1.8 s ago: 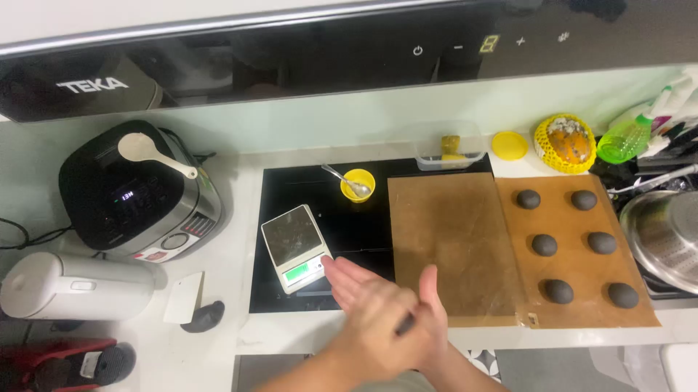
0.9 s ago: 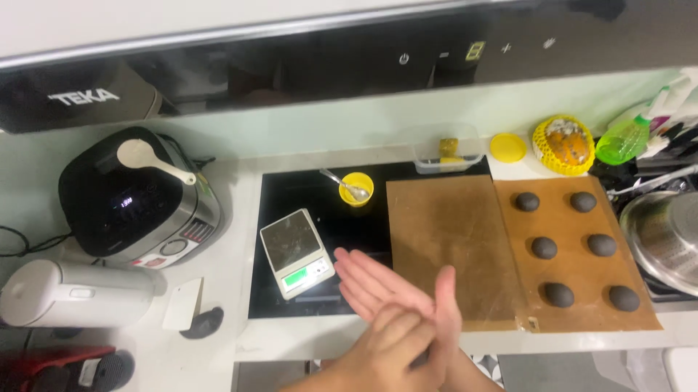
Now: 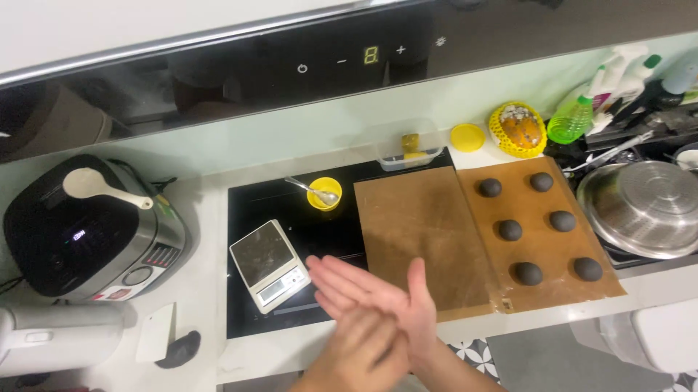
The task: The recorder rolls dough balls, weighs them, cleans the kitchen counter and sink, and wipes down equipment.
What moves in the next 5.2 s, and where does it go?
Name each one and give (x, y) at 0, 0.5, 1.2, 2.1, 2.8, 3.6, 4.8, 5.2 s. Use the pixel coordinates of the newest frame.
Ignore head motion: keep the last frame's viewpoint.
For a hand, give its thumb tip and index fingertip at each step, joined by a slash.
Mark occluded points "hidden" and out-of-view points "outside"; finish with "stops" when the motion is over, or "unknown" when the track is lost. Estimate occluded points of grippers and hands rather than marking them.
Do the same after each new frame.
dark grey dough ball: (385, 351) (391, 345) (369, 302) (393, 204) (384, 206) stops
white plastic dough scraper: (156, 333) (156, 333) (156, 333) (156, 333) (155, 326) (122, 388) (163, 353) (175, 352)
dark grey dough piece: (181, 351) (181, 351) (181, 351) (181, 351) (181, 351) (181, 351) (181, 338) (157, 344)
dark grey dough piece: hidden hidden hidden hidden hidden (224, 269) (233, 257) (233, 257)
left hand: (396, 353)/(394, 342) (398, 360)/(398, 342) (384, 325)/(343, 274) (404, 214)/(389, 181) (153, 332)/(135, 330) (120, 389)/(113, 381) (160, 356)/(156, 353) (177, 356)/(168, 345)
right hand: (425, 253)/(325, 260) (403, 251)/(310, 270) (394, 237)/(317, 252) (450, 245)/(430, 248) (179, 348)/(174, 333) (223, 283)/(218, 259) (191, 341)/(188, 334) (202, 288)/(195, 272)

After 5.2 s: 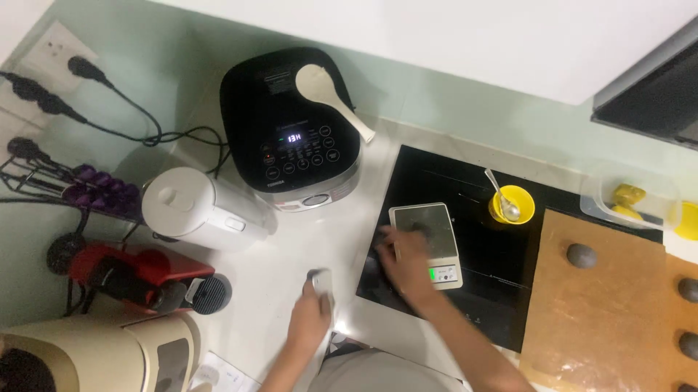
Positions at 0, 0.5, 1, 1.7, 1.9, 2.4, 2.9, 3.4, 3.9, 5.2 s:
white plastic dough scraper: (322, 289) (322, 290) (313, 273) (321, 278) (321, 270) (320, 283) (311, 279) (280, 290) (273, 293) (273, 293)
dark grey dough piece: (312, 275) (312, 275) (328, 273) (312, 268) (312, 268) (312, 268) (324, 268) (313, 274) (318, 273) (407, 352)
left hand: (325, 295)/(314, 277) (323, 295)/(313, 286) (317, 276)/(311, 279) (325, 291)/(316, 280) (326, 280)/(315, 268) (321, 284)/(313, 283) (312, 277)/(305, 274) (281, 287)/(270, 282) (330, 280)/(310, 258) (397, 348)/(397, 340)
right hand: (380, 248)/(384, 230) (343, 271)/(337, 260) (334, 281)/(329, 270) (329, 283)/(330, 272) (352, 265)/(348, 252) (344, 263)/(340, 254) (330, 273)/(327, 266) (326, 272)/(319, 260) (396, 238)/(420, 220) (409, 255)/(335, 268)

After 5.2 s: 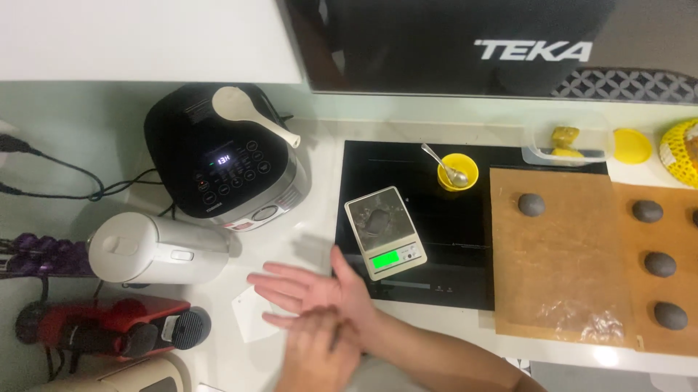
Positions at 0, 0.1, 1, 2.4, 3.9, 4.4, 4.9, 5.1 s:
dark grey dough piece: (337, 333) (310, 331) (296, 355) (418, 363) outside outside outside outside
left hand: (349, 333)/(345, 325) (320, 314)/(310, 304) (327, 341)/(314, 329) (431, 348)/(425, 337) outside/(614, 384) (592, 384)/(606, 375) (600, 386)/(611, 368) outside/(619, 390)
right hand: (333, 243)/(263, 272) (325, 260)/(250, 298) (351, 278)/(255, 323) (488, 293)/(373, 277) (664, 318)/(520, 310) (654, 318)/(526, 313) (667, 327)/(532, 321) (678, 315)/(545, 302)

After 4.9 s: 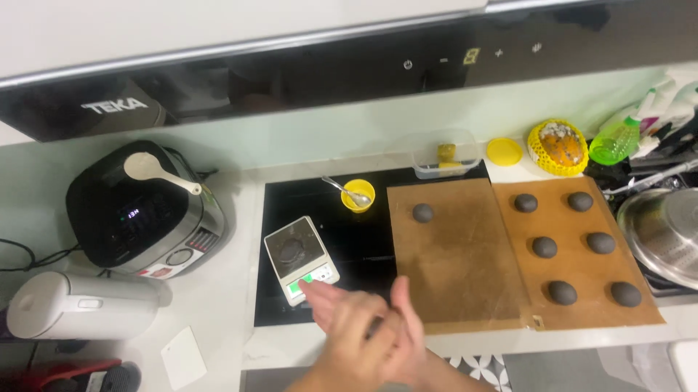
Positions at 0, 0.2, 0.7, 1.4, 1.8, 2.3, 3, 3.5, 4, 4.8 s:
dark grey dough piece: (374, 326) (380, 340) (395, 365) (385, 336) (390, 349) (399, 349) (387, 311) (385, 315) (393, 326) (396, 329)
left hand: (399, 334)/(395, 314) (404, 358)/(400, 330) (404, 357)/(402, 349) (405, 341)/(401, 332) (400, 350)/(400, 341) (415, 346)/(414, 337) (411, 324)/(405, 302) (409, 326)/(402, 310) (412, 342)/(411, 330) (412, 341)/(411, 323)
right hand: (415, 270)/(319, 284) (427, 260)/(329, 267) (427, 265)/(333, 269) (415, 268)/(316, 279) (423, 258)/(325, 266) (425, 254)/(328, 263) (425, 256)/(332, 265) (431, 250)/(338, 257) stops

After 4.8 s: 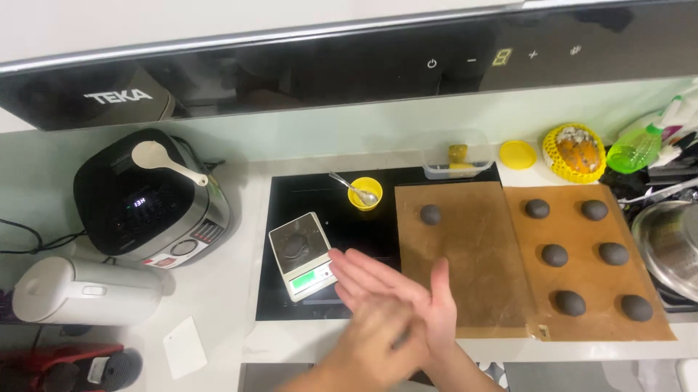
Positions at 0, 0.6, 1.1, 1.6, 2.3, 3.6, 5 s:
white plastic dough scraper: (185, 347) (185, 347) (185, 347) (185, 347) (185, 347) (185, 347) (256, 241)
dark grey dough piece: (401, 336) (385, 320) (425, 308) (475, 258) (481, 253) stops
dark grey dough piece: (294, 245) (294, 245) (294, 245) (294, 245) (298, 243) (378, 314) (285, 236)
left hand: (417, 349)/(417, 332) (412, 333)/(405, 319) (450, 335)/(422, 277) (494, 265)/(485, 240) (306, 251)/(289, 227) (400, 341)/(397, 323) (260, 242)/(249, 231)
right hand: (446, 255)/(346, 257) (436, 254)/(344, 258) (476, 248)/(396, 244) (536, 287)/(501, 284) (474, 278)/(456, 280) (424, 249)/(338, 245) (307, 238)/(306, 232)

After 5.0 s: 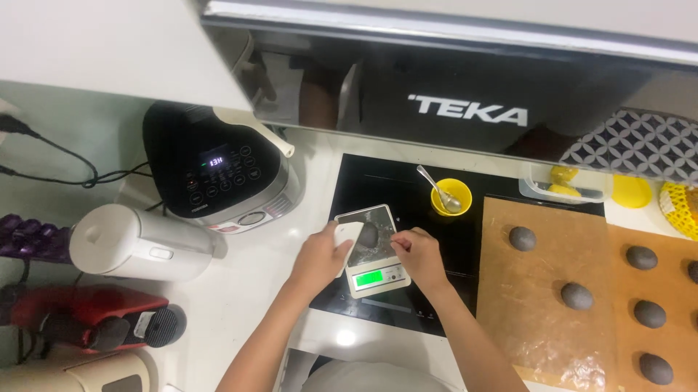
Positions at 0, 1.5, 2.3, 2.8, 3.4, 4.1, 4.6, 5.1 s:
white plastic dough scraper: (347, 241) (340, 288) (274, 288) (284, 295) stops
dark grey dough piece: (369, 234) (369, 234) (369, 234) (375, 232) (497, 372) (537, 383) outside outside
left hand: (350, 243)/(337, 225) (343, 298)/(330, 276) (284, 289)/(259, 279) (381, 239)/(379, 223) (498, 352)/(500, 338) outside/(574, 386) outside outside
right hand: (394, 243)/(393, 237) (401, 301)/(402, 286) (394, 250)/(393, 243) (402, 236)/(403, 224) (567, 301)/(447, 283) (662, 340)/(518, 309) (689, 340)/(546, 300) (680, 362)/(525, 320)

